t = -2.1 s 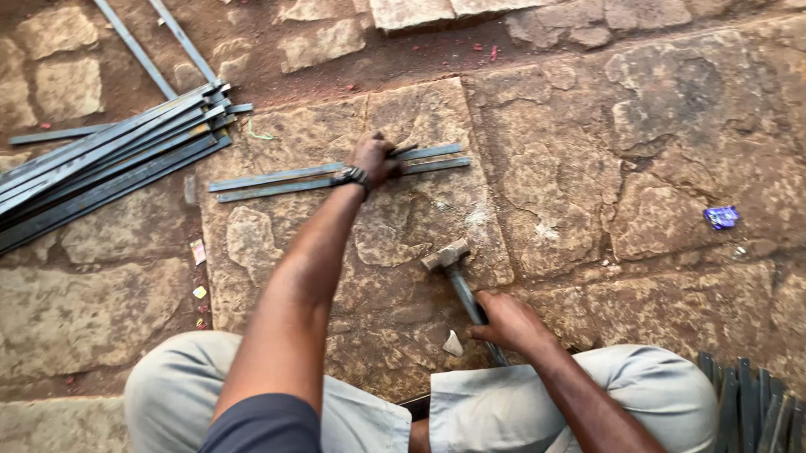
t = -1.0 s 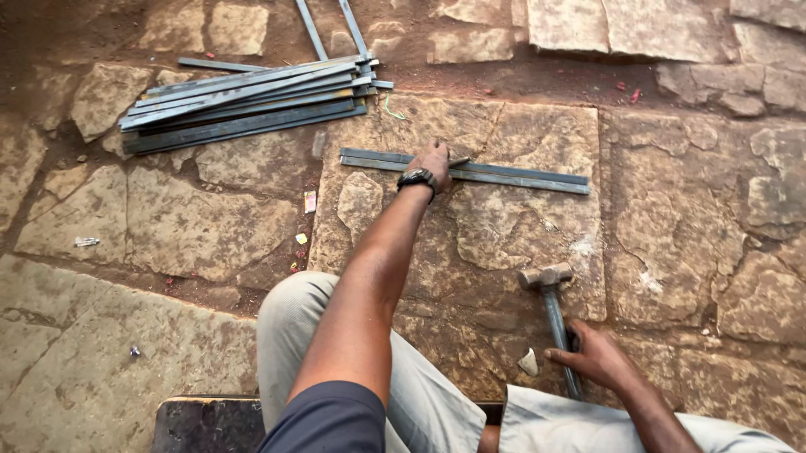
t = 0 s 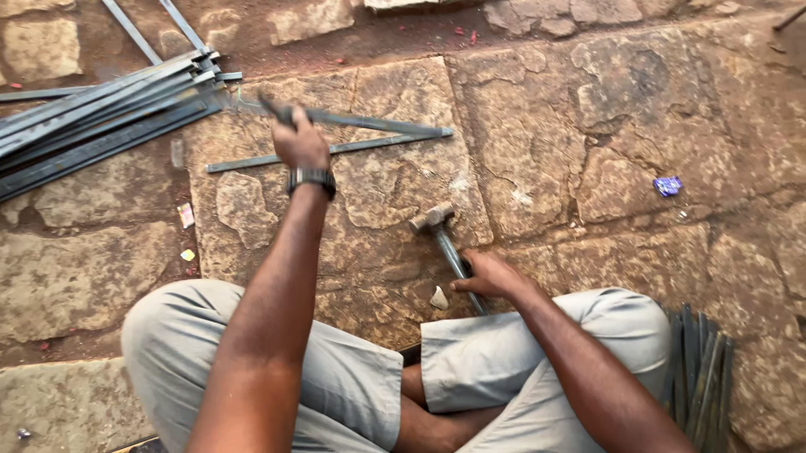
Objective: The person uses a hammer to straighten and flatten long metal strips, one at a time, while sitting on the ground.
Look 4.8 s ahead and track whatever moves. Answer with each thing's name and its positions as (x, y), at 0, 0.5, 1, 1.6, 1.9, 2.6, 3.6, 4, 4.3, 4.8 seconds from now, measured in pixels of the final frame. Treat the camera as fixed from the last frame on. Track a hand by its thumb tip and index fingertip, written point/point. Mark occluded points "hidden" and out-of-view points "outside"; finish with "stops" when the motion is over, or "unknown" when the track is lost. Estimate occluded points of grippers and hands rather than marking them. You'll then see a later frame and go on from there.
steel hammer: (450, 253) (448, 254) (446, 252) (446, 247) (444, 248) (464, 225) (526, 195) (528, 194) (530, 193) (519, 195)
dark metal chisel: (277, 111) (327, 138) (338, 169) (326, 135) (326, 127) (327, 132) (429, 98) (430, 101) (431, 104) (455, 114)
flat metal strip: (340, 120) (324, 183) (323, 181) (329, 159) (332, 153) (333, 156) stops
left hand: (294, 112)/(295, 113) (348, 157)/(334, 156) (321, 171)/(320, 169) (334, 164)/(318, 141) (338, 157)/(322, 137) (339, 161)/(320, 141) (437, 108)/(434, 98) (438, 112)/(435, 101) (440, 115)/(435, 105) (448, 125)/(450, 111)
right hand: (456, 288)/(469, 268) (454, 292)/(467, 268) (454, 288)/(466, 273) (453, 284)/(468, 269) (454, 285)/(466, 272) (471, 247)/(473, 249) (505, 204)/(515, 198) (509, 204)/(519, 197) (518, 200)/(514, 198) (509, 206)/(502, 220)

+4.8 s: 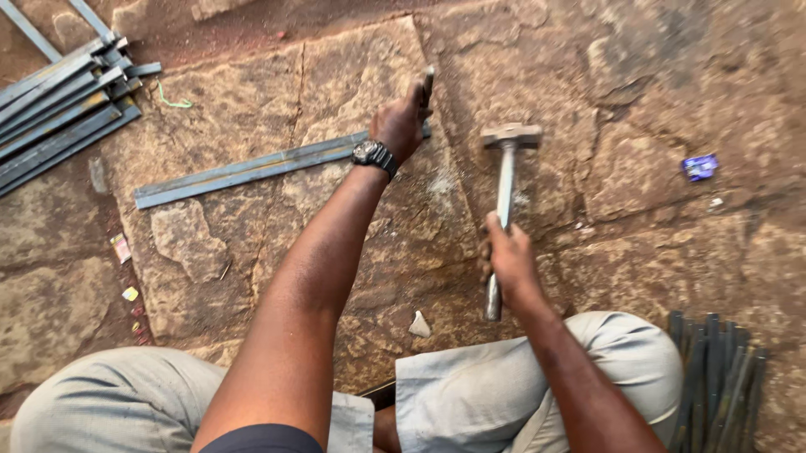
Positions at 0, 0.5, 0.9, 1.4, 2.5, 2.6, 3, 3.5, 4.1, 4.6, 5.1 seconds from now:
steel hammer: (505, 201) (530, 121) (503, 176) (500, 173) (493, 169) (498, 158) (486, 143) (510, 203) stops
dark metal chisel: (427, 92) (433, 95) (401, 86) (390, 90) (423, 102) (424, 102) (432, 98) (301, 95) (348, 113) (370, 112) (365, 96)
flat metal strip: (285, 167) (285, 167) (285, 167) (285, 167) (285, 167) (285, 167) (285, 167) (285, 167) (337, 146) (358, 146) (359, 145)
flat metal strip: (282, 157) (282, 157) (282, 157) (282, 157) (282, 157) (282, 157) (282, 157) (282, 157) (335, 137) (355, 136) (356, 134)
left hand: (420, 106)/(420, 89) (422, 117)/(424, 99) (410, 107)/(408, 90) (403, 109)/(398, 87) (416, 116)/(416, 100) (416, 117)/(417, 99) (420, 115)/(422, 97) (306, 136)/(296, 115) (355, 140)/(341, 123) (372, 140)/(359, 119) (362, 130)/(365, 110)
right hand: (492, 217)/(485, 232) (497, 191)/(511, 183) (495, 198)/(499, 215) (491, 195)/(491, 209) (490, 196)/(489, 217) (497, 199)/(493, 212) (487, 191)/(500, 200) (493, 216)/(491, 224) (495, 205)/(495, 219) stops

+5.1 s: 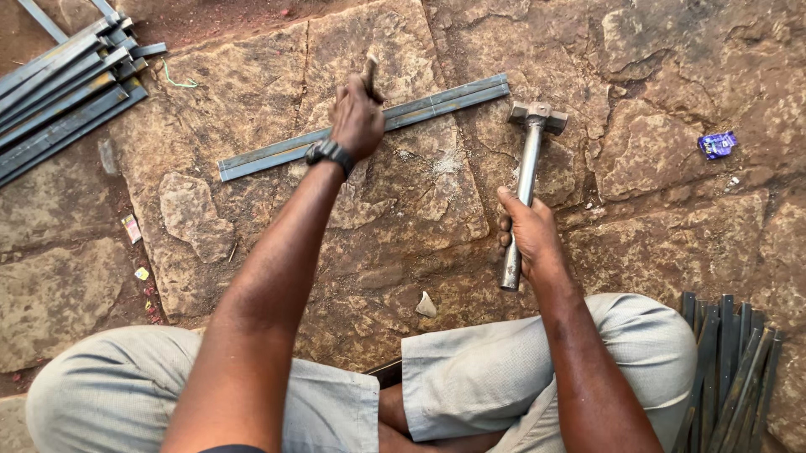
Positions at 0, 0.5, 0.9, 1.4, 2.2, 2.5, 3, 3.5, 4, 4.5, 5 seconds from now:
steel hammer: (525, 182) (529, 175) (530, 176) (517, 172) (527, 180) (533, 178) (536, 176) (536, 179) (528, 172) (485, 140) (543, 190)
dark metal chisel: (370, 76) (403, 56) (399, 59) (432, 73) (408, 67) (405, 66) (404, 66) (407, 67) (438, 78) (436, 82) (333, 59)
left hand: (368, 111)/(370, 90) (417, 72)/(412, 60) (414, 75)/(406, 61) (429, 86)/(426, 75) (418, 79)/(408, 64) (417, 84)/(410, 62) (415, 85)/(407, 58) (419, 86)/(412, 63) (428, 93)/(430, 79) (425, 92)/(430, 82) (331, 102)/(331, 72)
right hand: (501, 190)/(507, 202) (503, 186)/(509, 196) (504, 185)/(510, 198) (502, 193)/(506, 209) (522, 204)/(544, 176) (517, 193)/(534, 175) (520, 192)/(547, 172) (520, 193)/(545, 171) (513, 201)/(545, 169) (490, 192)/(512, 135) (522, 204)/(552, 180)

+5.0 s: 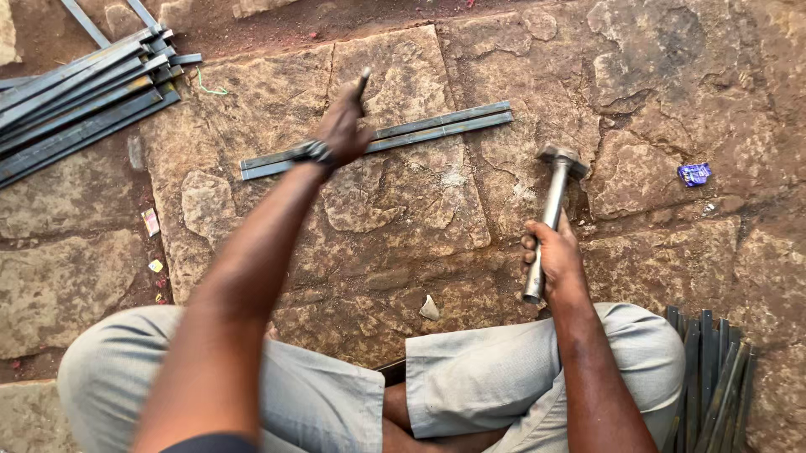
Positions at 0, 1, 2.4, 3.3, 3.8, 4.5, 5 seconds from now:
steel hammer: (550, 214) (551, 209) (548, 208) (550, 206) (683, 165) (537, 218) (530, 208)
dark metal chisel: (361, 88) (404, 114) (425, 84) (437, 87) (452, 100) (403, 70) (426, 80)
flat metal strip: (378, 146) (442, 130) stops
flat metal strip: (375, 135) (439, 121) (443, 115) stops
left hand: (357, 126)/(358, 99) (405, 142)/(390, 121) (436, 100)/(428, 85) (441, 104)/(437, 88) (444, 110)/(445, 99) (419, 83)/(415, 74) (439, 98)/(431, 82)
right hand: (532, 225)/(557, 205) (527, 226)/(562, 204) (521, 224)/(559, 201) (530, 223)/(564, 198) (556, 235)/(645, 226) (520, 238)/(534, 220) (506, 234)/(523, 215)

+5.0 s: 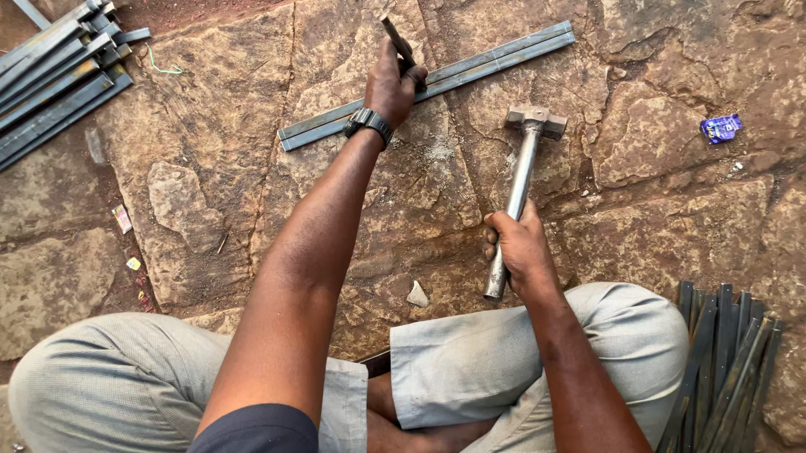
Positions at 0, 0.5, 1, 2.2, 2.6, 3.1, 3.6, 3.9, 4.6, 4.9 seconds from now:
steel hammer: (519, 189) (521, 191) (531, 129) (500, 202) (505, 208) (496, 218) (493, 207) (491, 204) (498, 198) (499, 200)
dark metal chisel: (402, 48) (406, 51) (432, 68) (193, 92) (272, 110) (233, 114) (244, 139) (264, 123) (261, 118) (263, 116)
flat metal strip: (431, 91) (431, 91) (431, 91) (431, 91) (416, 103) (369, 118) stops
flat metal strip: (427, 78) (427, 78) (427, 78) (427, 78) (410, 92) (337, 116) stops
left hand: (418, 67)/(407, 49) (421, 72)/(409, 53) (424, 80)/(427, 67) (223, 131)/(192, 107) (279, 144)/(272, 123) (253, 138)/(247, 117) (229, 134)/(238, 138) (267, 128)/(269, 120) (270, 131)/(250, 106) (276, 130)/(257, 109)
right hand: (491, 220)/(512, 195) (493, 222)/(516, 194) (506, 209)/(544, 157) (467, 232)/(493, 206) (480, 242)/(513, 207) (471, 244)/(496, 220) (482, 208)/(476, 217) (479, 213)/(476, 220) (483, 212)/(481, 211) (483, 213)/(482, 211)

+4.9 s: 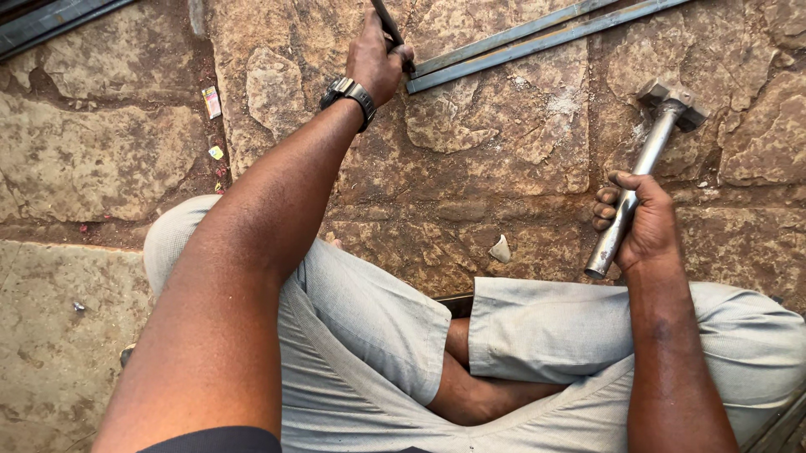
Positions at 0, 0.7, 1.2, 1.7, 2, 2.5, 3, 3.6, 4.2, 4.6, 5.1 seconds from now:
steel hammer: (644, 165) (531, 154) (469, 103) (519, 196) (529, 199) (531, 199) (531, 199) (516, 158) (523, 149) (496, 169) (487, 187)
dark metal chisel: (392, 30) (411, 54) (415, 52) (378, 24) (385, 30) (391, 32) (395, 34) (414, 60) (407, 48) outside outside
flat metal strip: (549, 42) (549, 42) (549, 42) (549, 42) (549, 42) (549, 42) (549, 42) (549, 42) (549, 42) (549, 42) (531, 19)
flat metal strip: (545, 23) (545, 23) (545, 23) (545, 23) (545, 23) (545, 23) (545, 23) (545, 23) (545, 23) (545, 23) outside
left hand: (400, 49)/(387, 21) (403, 60)/(407, 45) (403, 60)/(415, 40) (396, 52)/(386, 29) (398, 67)/(385, 21) (400, 66)/(391, 34) (401, 67)/(394, 32) (401, 75)/(413, 45) (393, 77)/(416, 31) outside outside
right hand: (623, 175)/(614, 175) (532, 200)/(557, 157) (471, 166)/(484, 102) (508, 223)/(534, 179) (517, 219)/(540, 185) (520, 219)/(541, 185) (520, 220)/(543, 185) (502, 225)/(546, 173) (521, 197)/(549, 150) (493, 220)/(514, 175) (429, 89)/(410, 35)

